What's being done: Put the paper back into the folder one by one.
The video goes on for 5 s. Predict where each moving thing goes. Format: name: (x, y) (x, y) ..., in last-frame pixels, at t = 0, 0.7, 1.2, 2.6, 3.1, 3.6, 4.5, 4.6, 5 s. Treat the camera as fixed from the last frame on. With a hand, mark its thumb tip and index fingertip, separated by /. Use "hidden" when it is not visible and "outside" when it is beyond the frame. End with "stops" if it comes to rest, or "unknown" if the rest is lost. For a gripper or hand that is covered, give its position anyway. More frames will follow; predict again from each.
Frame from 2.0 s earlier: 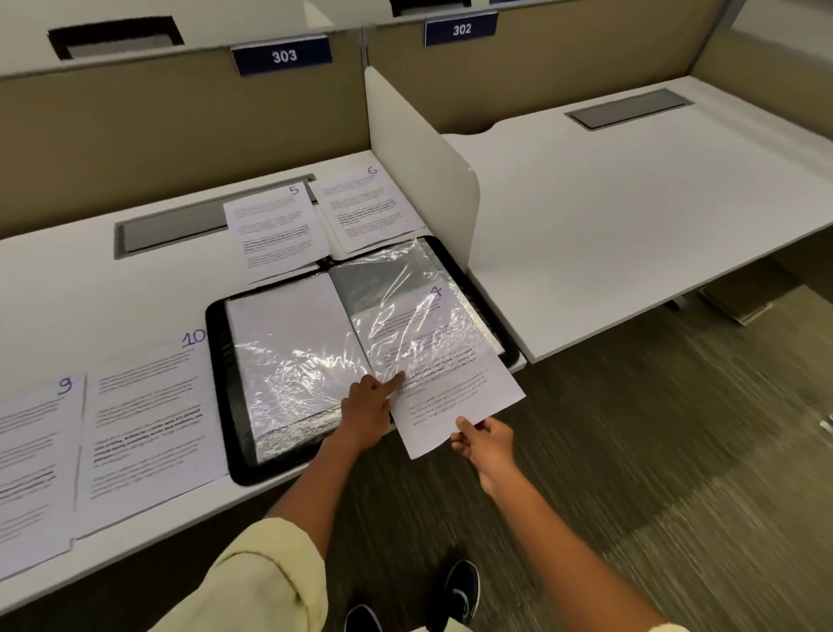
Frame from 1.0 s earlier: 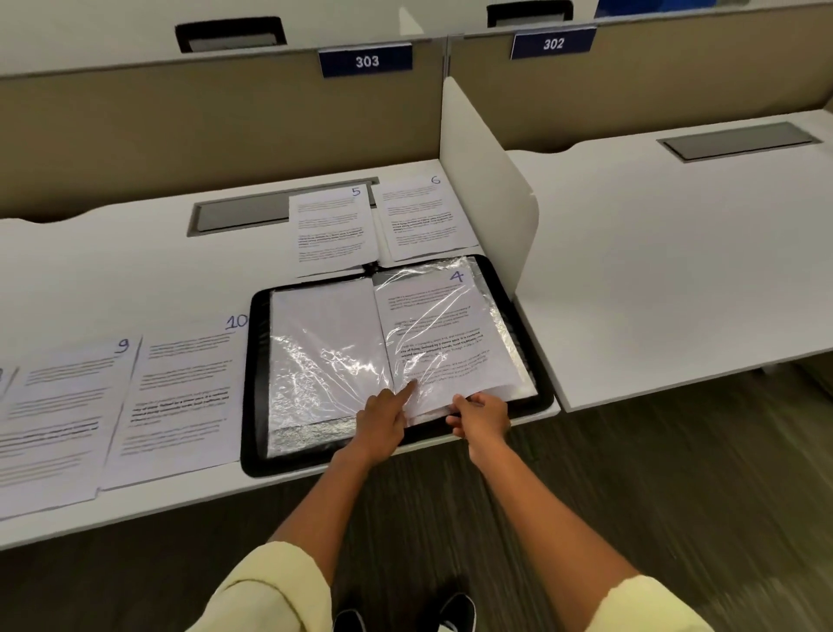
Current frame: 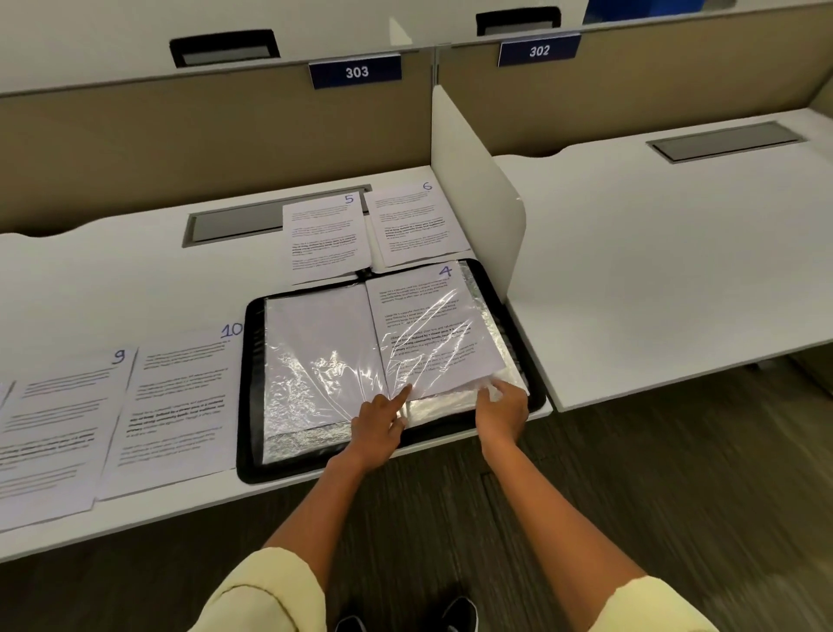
printed sheet numbered 4: (433, 328) (430, 330) (382, 324) (317, 356) (324, 356) stops
clear plastic folder sleeve: (441, 339) (440, 340) (389, 332) (327, 367) stops
left hand: (403, 416)/(408, 382) (409, 420)/(403, 386) (344, 360)/(359, 371) (248, 426)/(236, 409) (283, 341)/(265, 320) (313, 267)/(294, 254) stops
right hand: (484, 388)/(489, 379) (489, 370)/(500, 364) (396, 362)/(402, 355) (329, 426)/(347, 412) (329, 347)/(355, 325) (347, 266)/(364, 253) (346, 226)/(357, 212) (346, 224)/(359, 206) (349, 241)/(356, 235)

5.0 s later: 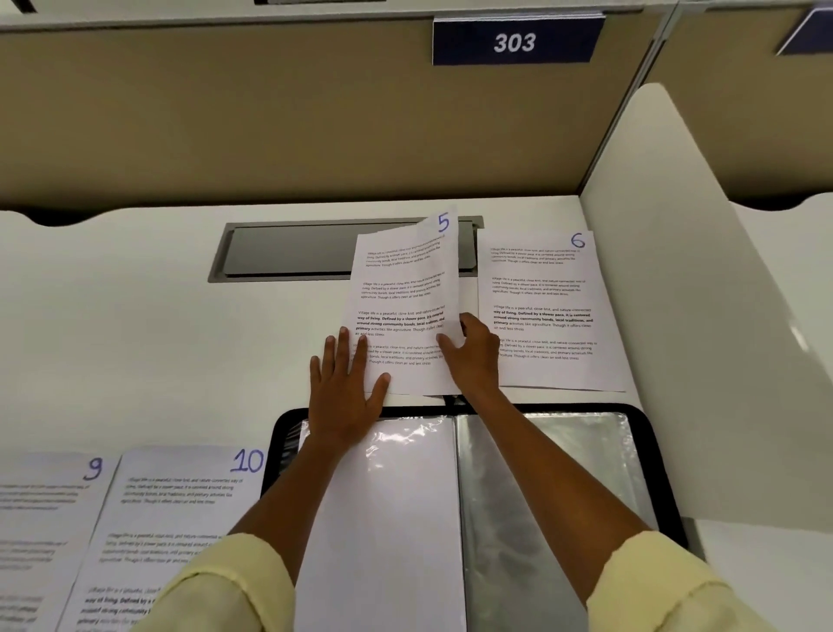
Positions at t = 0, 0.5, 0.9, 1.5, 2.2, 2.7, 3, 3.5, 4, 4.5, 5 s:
printed sheet numbered 5: (402, 308) (424, 311) (435, 439) outside outside outside outside outside outside outside outside
clear plastic folder sleeve: (553, 521) (553, 521) (553, 521) (553, 521) (553, 521) (535, 498) (538, 504) (544, 506) (552, 515) stops
left hand: (382, 377)/(358, 336) (367, 378)/(336, 352) (355, 497)/(355, 498) outside outside outside outside outside outside outside outside
right hand: (441, 335)/(453, 321) (469, 365)/(478, 365) (502, 501)/(506, 492) outside outside outside outside outside outside outside outside

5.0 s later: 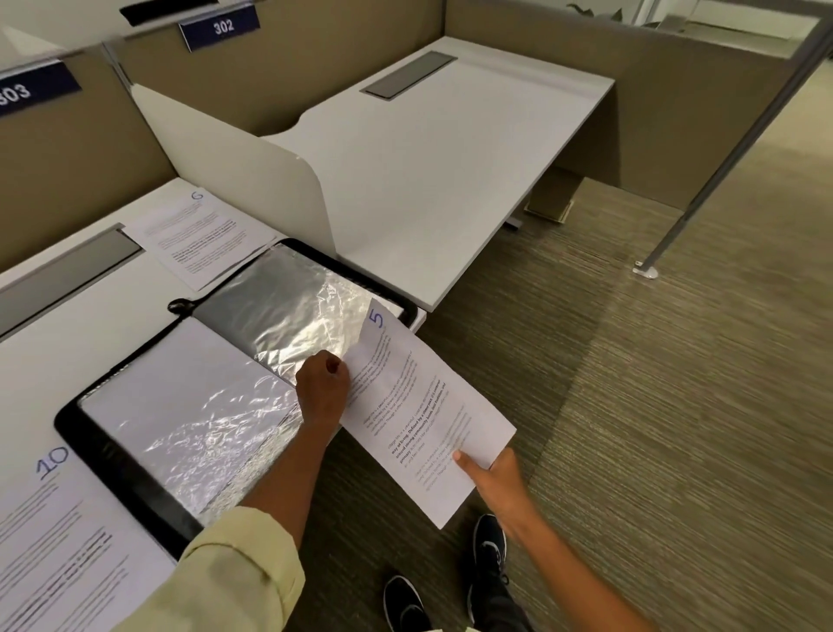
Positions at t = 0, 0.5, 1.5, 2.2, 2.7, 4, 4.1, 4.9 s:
printed sheet numbered 5: (413, 409) (417, 409) (416, 421) (401, 396) (414, 393) (413, 396) (409, 397) (400, 384)
clear plastic folder sleeve: (295, 314) (293, 314) (307, 290) (317, 274) (320, 277) (307, 298) (304, 297) (287, 305)
right hand: (454, 459)/(460, 434) (494, 381)/(483, 380) (404, 385)/(381, 341) (382, 330)/(393, 332) (393, 335)/(411, 330) (458, 428)/(458, 420) (454, 432)/(452, 425) (435, 419)/(437, 410)

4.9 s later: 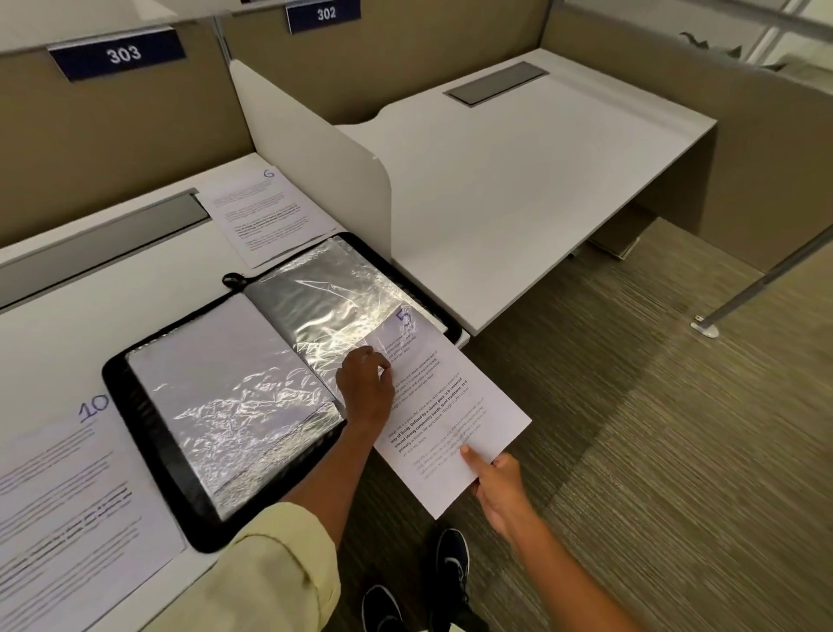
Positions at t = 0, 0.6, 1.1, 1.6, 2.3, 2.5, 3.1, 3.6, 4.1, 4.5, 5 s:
printed sheet numbered 5: (431, 407) (424, 406) (429, 411) (431, 412) (433, 406) (424, 392) (412, 384) (388, 358) (378, 352) (366, 332) (364, 320)
left hand: (385, 373)/(388, 370) (386, 368)/(381, 359) (400, 327)/(391, 300) (419, 330)/(399, 304) (422, 335)/(419, 314) (424, 338)/(420, 312) (377, 375)/(377, 376) (374, 380)/(369, 369) (366, 389)/(353, 374) (368, 392)/(344, 365) (365, 388)/(340, 359)
right hand: (460, 452)/(463, 443) (454, 445)/(458, 429) (461, 454)/(465, 427) (465, 458)/(470, 431) (467, 448)/(467, 426) (453, 426)/(454, 408) (448, 434)/(449, 427) (416, 404)/(422, 396) (410, 401)/(412, 395) (399, 383)/(401, 383) (394, 370)/(398, 372)

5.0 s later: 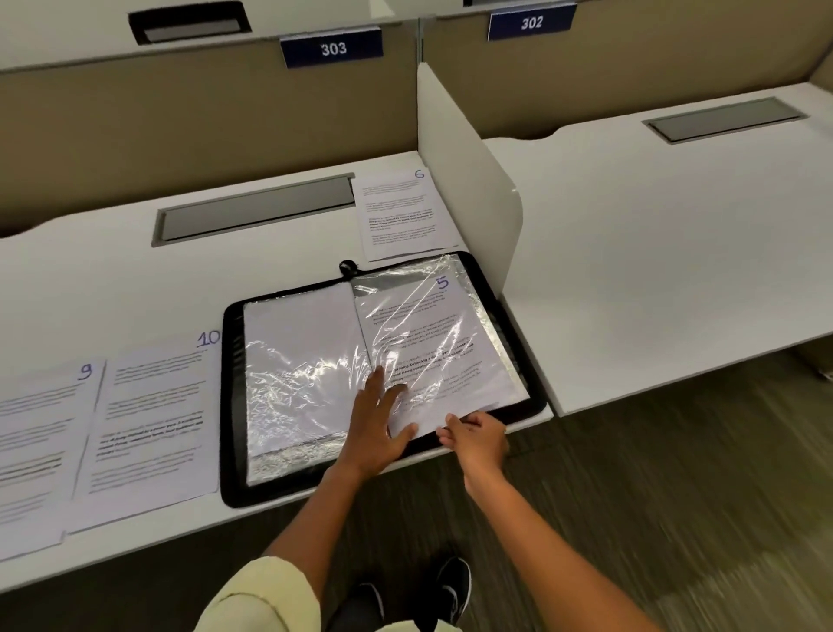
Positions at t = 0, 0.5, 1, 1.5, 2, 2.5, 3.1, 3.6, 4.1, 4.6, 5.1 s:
printed sheet numbered 5: (441, 354) (431, 342) (422, 331) (422, 331) (423, 333) (404, 333) (332, 318) (314, 361) (299, 351) stops
clear plastic folder sleeve: (437, 340) (440, 340) (439, 340) (439, 341) (435, 345) (412, 343) (345, 330) (327, 375) (288, 362) stops
left hand: (415, 423)/(404, 383) (414, 424)/(406, 384) (412, 424)/(408, 380) (413, 427)/(408, 383) (417, 430)/(412, 384) (391, 362)/(395, 364) (284, 343)/(290, 347) (241, 397)/(232, 426) (225, 407)/(229, 427) (293, 351)/(286, 338) (358, 272)/(347, 259)
right hand: (451, 418)/(454, 421) (443, 397)/(442, 409) (436, 383)/(436, 396) (457, 384)/(463, 388) (497, 381)/(500, 374) (444, 356)/(440, 353) (301, 391)/(302, 390) (329, 408)/(340, 387) (335, 415)/(339, 398) (355, 371)/(377, 338) (408, 260)/(430, 243)

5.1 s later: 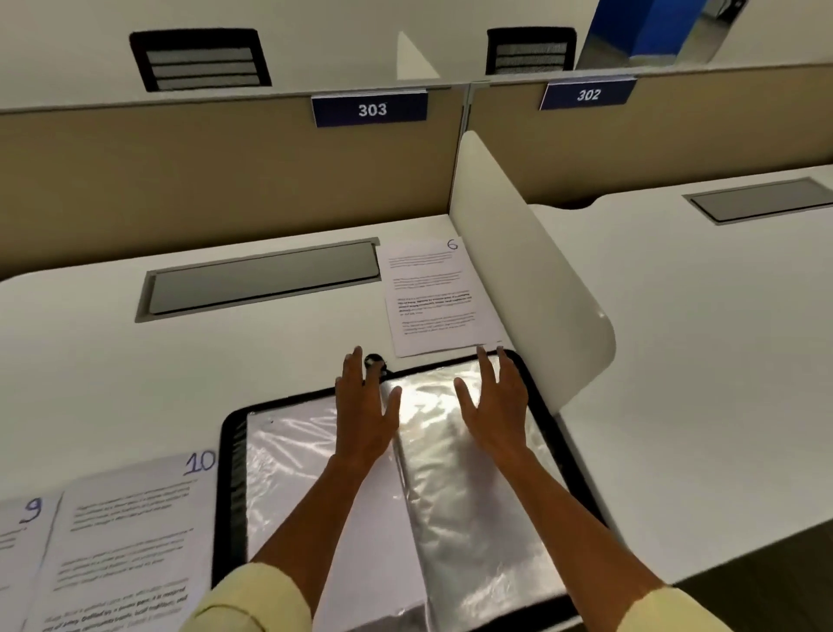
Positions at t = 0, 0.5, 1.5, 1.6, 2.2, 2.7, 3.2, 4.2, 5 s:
printed sheet numbered 6: (436, 293) (436, 293) (436, 293) (431, 292) (425, 280) (436, 265) (440, 294) (468, 515) outside
left hand: (396, 387)/(380, 363) (429, 349)/(408, 317) (428, 353)/(406, 321) (427, 353)/(405, 321) (428, 353)/(405, 319) (438, 342)/(407, 307) (402, 340)/(409, 347) (402, 559)/(387, 570) outside
right hand: (460, 378)/(480, 350) (457, 309)/(474, 288) (449, 289)/(465, 271) (453, 287)/(468, 269) (456, 266)/(458, 263) (462, 260)/(464, 258) (476, 288)/(482, 284) (542, 526)/(535, 531) outside

